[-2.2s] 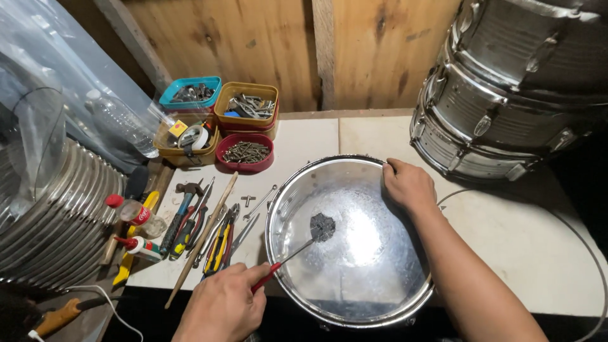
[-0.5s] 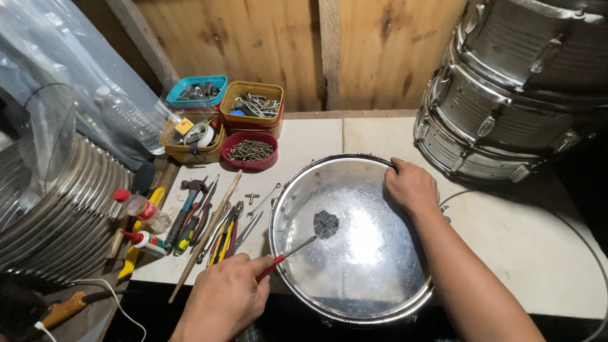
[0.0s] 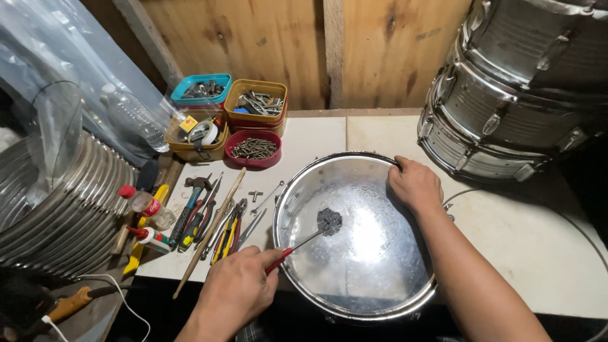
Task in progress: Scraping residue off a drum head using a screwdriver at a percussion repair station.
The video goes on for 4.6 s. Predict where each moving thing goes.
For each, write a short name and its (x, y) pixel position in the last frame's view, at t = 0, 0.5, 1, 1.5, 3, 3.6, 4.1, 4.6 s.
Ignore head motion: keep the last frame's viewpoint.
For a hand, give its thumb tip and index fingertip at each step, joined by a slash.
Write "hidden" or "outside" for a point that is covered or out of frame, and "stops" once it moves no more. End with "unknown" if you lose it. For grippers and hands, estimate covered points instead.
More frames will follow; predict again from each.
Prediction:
red-handled screwdriver: (287, 253) (287, 258) (289, 259) (286, 253) (298, 264) (295, 265) (293, 251) (293, 248)
left hand: (276, 270)/(283, 251) (274, 281)/(280, 258) (280, 280)/(284, 258) (277, 275)/(281, 255) (289, 288)/(291, 268) (288, 292)/(289, 267) (287, 271)/(287, 254) (286, 270)/(293, 246)
right hand: (395, 168)/(395, 158) (395, 168)/(396, 157) (395, 168)/(396, 158) (397, 168)/(396, 158) (397, 170)/(396, 158) (404, 173)/(397, 161) (437, 201)/(431, 180) (402, 162)/(407, 155)

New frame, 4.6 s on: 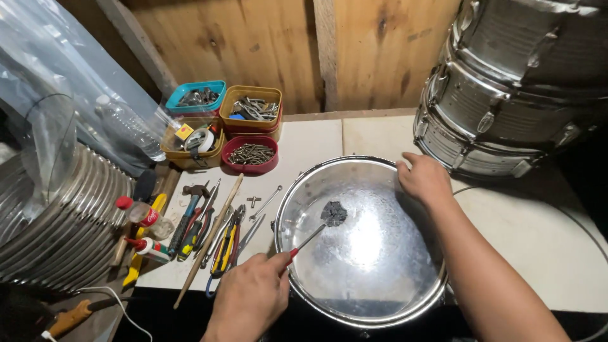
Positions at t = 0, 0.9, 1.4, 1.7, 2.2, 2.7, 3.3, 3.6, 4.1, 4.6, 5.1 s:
red-handled screwdriver: (294, 253) (295, 256) (300, 251) (299, 247) (304, 252) (304, 252) (302, 252) (303, 248) (298, 239) (292, 231) (278, 237)
left hand: (287, 276)/(293, 251) (288, 278)/(293, 255) (292, 273)/(292, 259) (290, 269)/(296, 248) (295, 277)/(295, 261) (297, 274)/(297, 258) (296, 271)/(292, 266) (293, 267)/(296, 258) (297, 248)/(290, 241) (281, 240)/(284, 235) (265, 234)/(266, 247)
right hand: (400, 163)/(404, 155) (400, 165)/(395, 167) (399, 165)/(395, 172) (401, 165)/(397, 176) (399, 165)/(395, 170) (399, 165)/(395, 168) (400, 165)/(397, 176) (398, 165)/(396, 165) (401, 166)/(396, 175) (398, 165)/(397, 165) (397, 165)/(396, 166)

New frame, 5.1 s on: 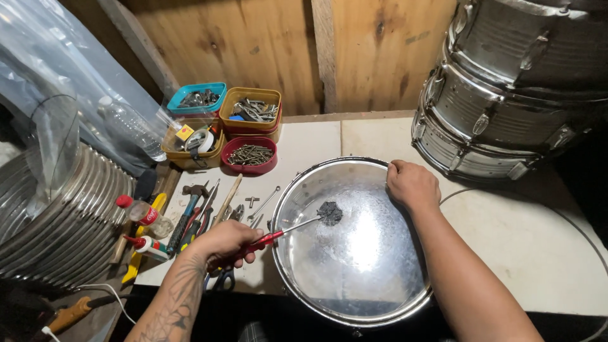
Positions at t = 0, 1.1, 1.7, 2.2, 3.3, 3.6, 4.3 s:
red-handled screwdriver: (273, 237) (280, 251) (289, 247) (292, 249) (293, 249) (296, 248) (301, 251)
left hand: (260, 234)/(261, 247) (271, 268)/(272, 253) (282, 269)/(289, 245) (287, 265)/(289, 251) (290, 265)/(284, 257) (291, 263)/(285, 259) (290, 272)/(291, 268)

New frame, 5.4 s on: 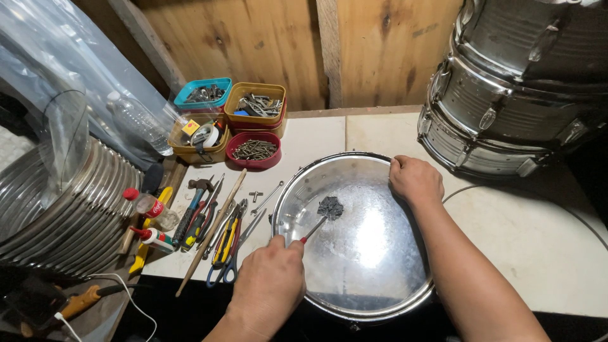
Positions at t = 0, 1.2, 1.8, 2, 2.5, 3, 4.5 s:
left hand: (285, 264)/(294, 258) (291, 265)/(297, 258) (291, 266)/(291, 261) (290, 264)/(293, 262) (291, 261)/(299, 254) (289, 263)/(298, 255) (298, 266)/(305, 259)

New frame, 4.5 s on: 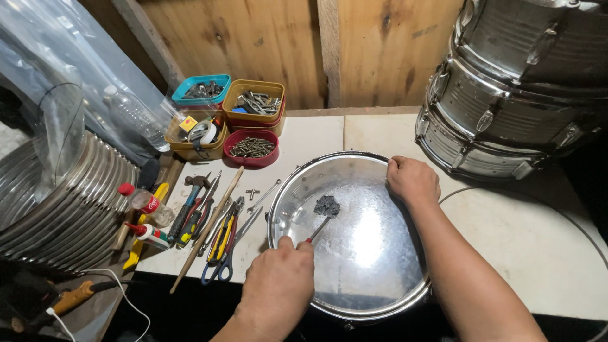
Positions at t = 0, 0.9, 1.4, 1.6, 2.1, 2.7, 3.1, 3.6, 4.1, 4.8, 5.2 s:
red-handled screwdriver: (308, 241) (305, 241) (299, 236) (290, 238) (304, 243) (312, 238) (298, 233) (306, 237) (306, 235) (311, 235) (311, 234)
left hand: (293, 264)/(300, 257) (288, 263)/(297, 255) (289, 248)/(291, 248) (286, 247)/(281, 244) (286, 263)/(294, 255) (301, 259)/(307, 253) (285, 246)/(289, 246) (288, 257)/(297, 254) (287, 253)/(300, 242) (294, 254)/(302, 256) (295, 253)/(303, 252)

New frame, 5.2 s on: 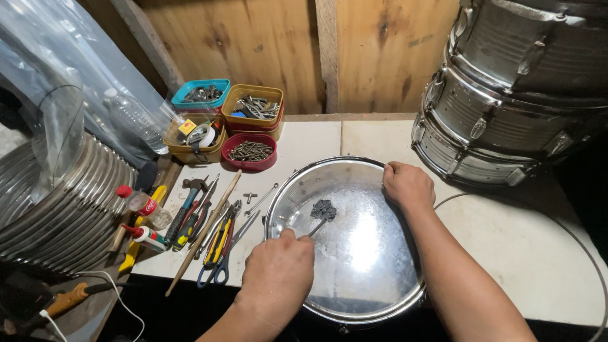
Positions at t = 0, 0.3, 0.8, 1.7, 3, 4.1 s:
red-handled screwdriver: (308, 237) (303, 233) (287, 214) (310, 236) (313, 238) (268, 219)
left hand: (291, 256)/(299, 255) (288, 246)/(292, 247) (278, 218)/(274, 228) (295, 253)/(304, 252) (298, 252)/(306, 257) (257, 222)/(259, 221)

